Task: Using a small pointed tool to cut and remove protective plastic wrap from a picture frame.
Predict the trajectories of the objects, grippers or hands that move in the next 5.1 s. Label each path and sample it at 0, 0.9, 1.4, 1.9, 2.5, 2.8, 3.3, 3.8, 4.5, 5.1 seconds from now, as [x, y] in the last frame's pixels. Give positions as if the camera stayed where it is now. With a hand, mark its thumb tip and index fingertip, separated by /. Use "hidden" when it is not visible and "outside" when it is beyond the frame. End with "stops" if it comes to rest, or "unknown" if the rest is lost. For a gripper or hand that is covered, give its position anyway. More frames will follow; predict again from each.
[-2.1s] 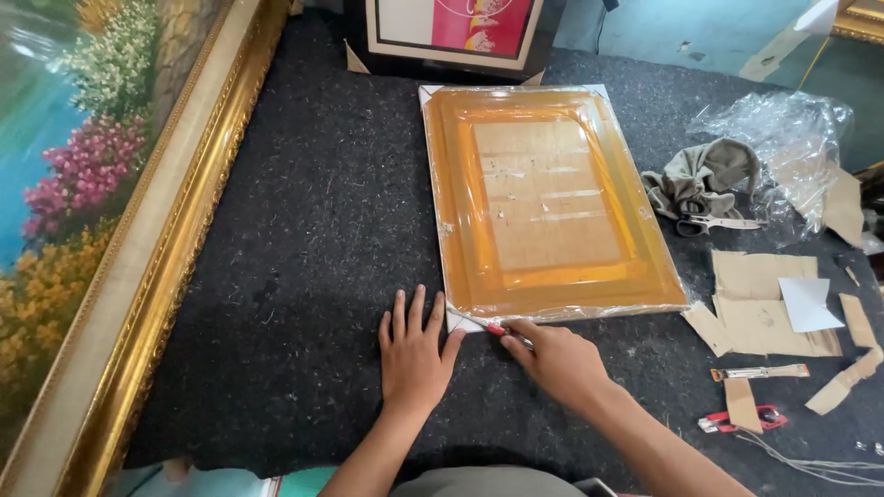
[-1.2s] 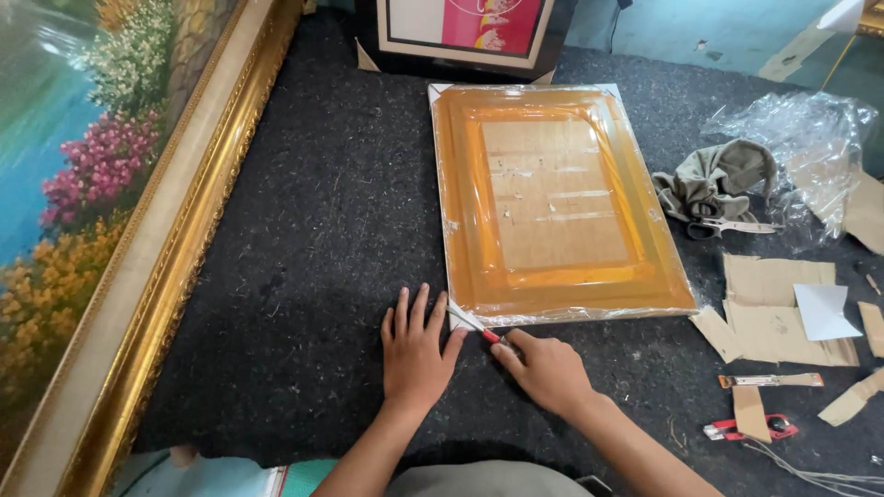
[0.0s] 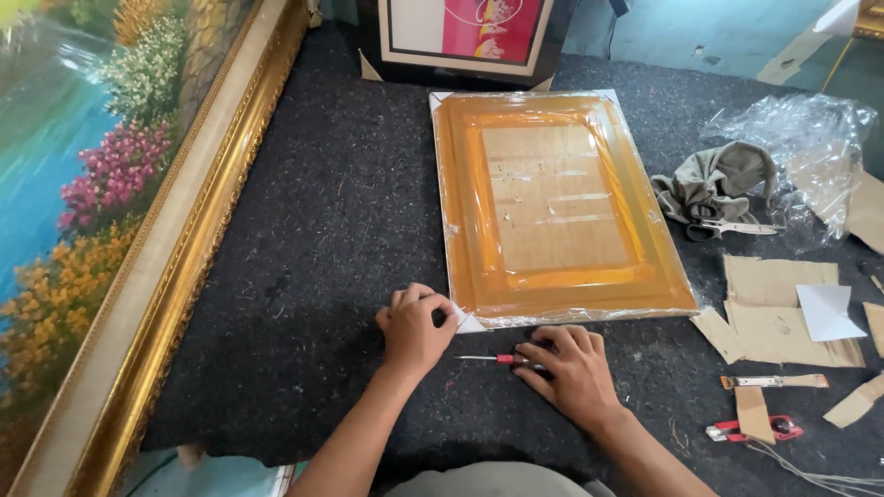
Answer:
screwdriver with red collar and clear handle: [510, 359] [512, 336] stops
right hand: [518, 370]/[519, 350] [507, 349]/[510, 320] stops

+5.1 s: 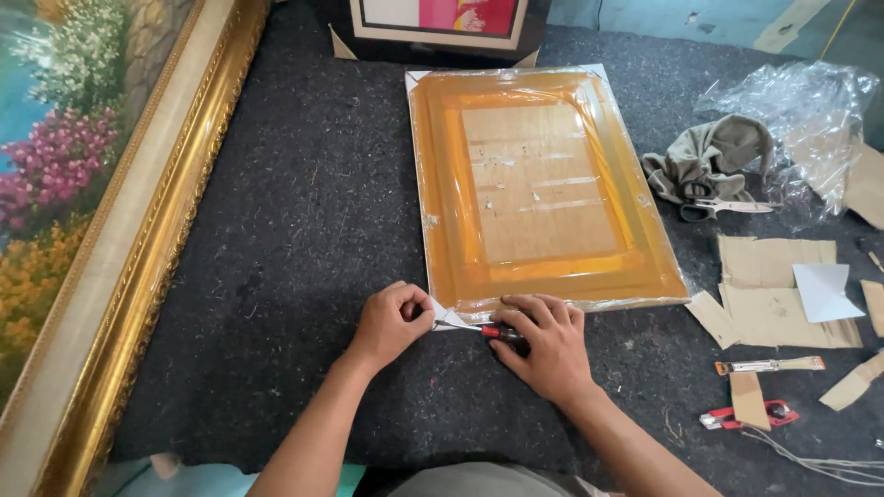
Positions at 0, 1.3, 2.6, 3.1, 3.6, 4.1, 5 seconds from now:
left hand: [432, 316]/[429, 314] [440, 327]/[429, 323] [432, 314]/[426, 322] [432, 300]/[424, 307] [456, 361]/[456, 371] [561, 376]/[558, 384] [684, 367]/[687, 330]
right hand: [494, 343]/[495, 319] [494, 343]/[496, 321] [494, 341]/[498, 317] [497, 342]/[499, 318] [499, 354]/[501, 336] [575, 381]/[571, 385] [834, 298]/[822, 304]

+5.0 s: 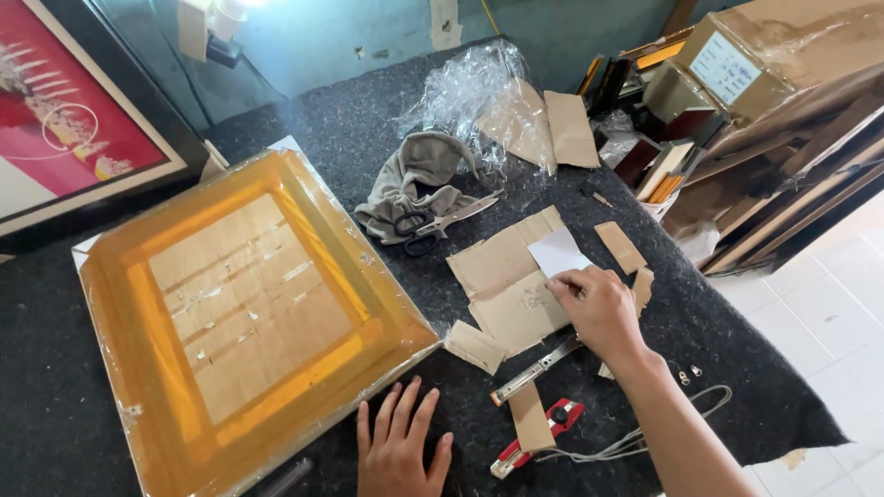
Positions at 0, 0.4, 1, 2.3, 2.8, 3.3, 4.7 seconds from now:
screwdriver with red collar and clear handle: [278, 487] [278, 487] [278, 487] [294, 481] outside outside outside
left hand: [449, 433]/[437, 392] [449, 434]/[438, 392] [409, 475]/[420, 455] outside outside outside outside
right hand: [552, 283]/[553, 287] [537, 301]/[533, 300] [399, 401]/[398, 401] outside outside outside outside

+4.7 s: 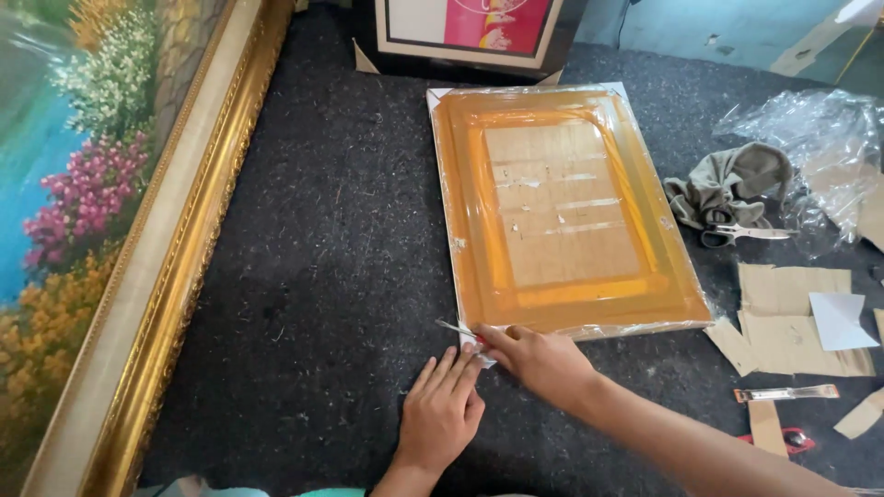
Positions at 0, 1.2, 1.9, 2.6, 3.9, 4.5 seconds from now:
screwdriver with red collar and clear handle: [483, 341] [509, 384] [505, 379] [495, 378] [502, 385] [502, 385]
left hand: [469, 389]/[480, 357] [464, 338]/[461, 343] [468, 341]/[462, 352] [456, 338]/[450, 345] [461, 351]/[426, 310] [465, 353]/[426, 311]
right hand: [487, 357]/[478, 325] [513, 394]/[507, 373] [510, 393]/[503, 371] [499, 392]/[494, 367] [464, 339]/[471, 330] [460, 338]/[474, 332]

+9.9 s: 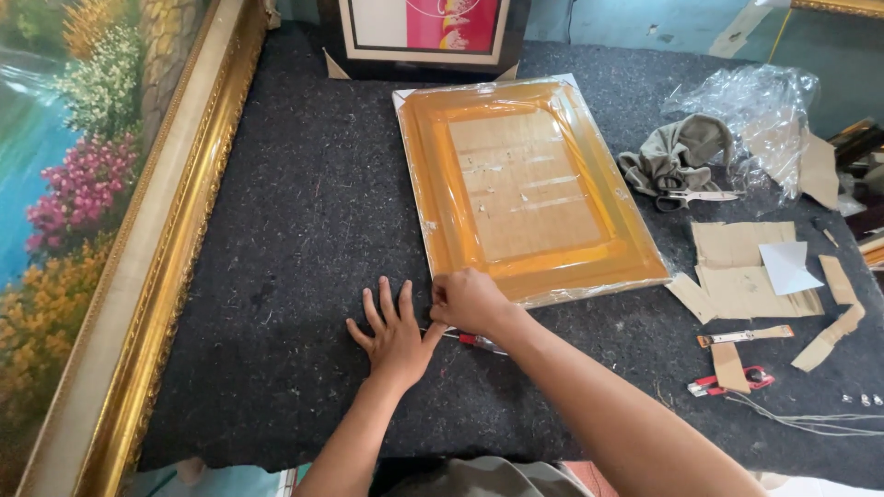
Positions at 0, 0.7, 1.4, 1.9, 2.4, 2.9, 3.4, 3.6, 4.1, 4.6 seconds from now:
screwdriver with red collar and clear handle: [477, 341] [477, 341] [477, 341] [477, 341] [477, 341] [477, 341] [477, 341] [477, 341] [467, 344] [525, 281]
left hand: [444, 320]/[407, 286] [448, 328]/[406, 287] [451, 323]/[407, 286] [507, 336]/[491, 300] [618, 333]/[608, 287] [621, 330]/[600, 284] [615, 335]/[590, 292] [582, 304]/[573, 310] [413, 332]/[423, 373] [467, 300]/[440, 331]
right hand: [432, 310]/[443, 302] [442, 308]/[448, 302] [528, 303]/[538, 309] [724, 313]/[719, 318] [809, 294]/[795, 286] [799, 277]/[786, 262] [771, 265]/[749, 268] [638, 300]/[633, 292] [482, 352]/[475, 334] [530, 296]/[531, 280]

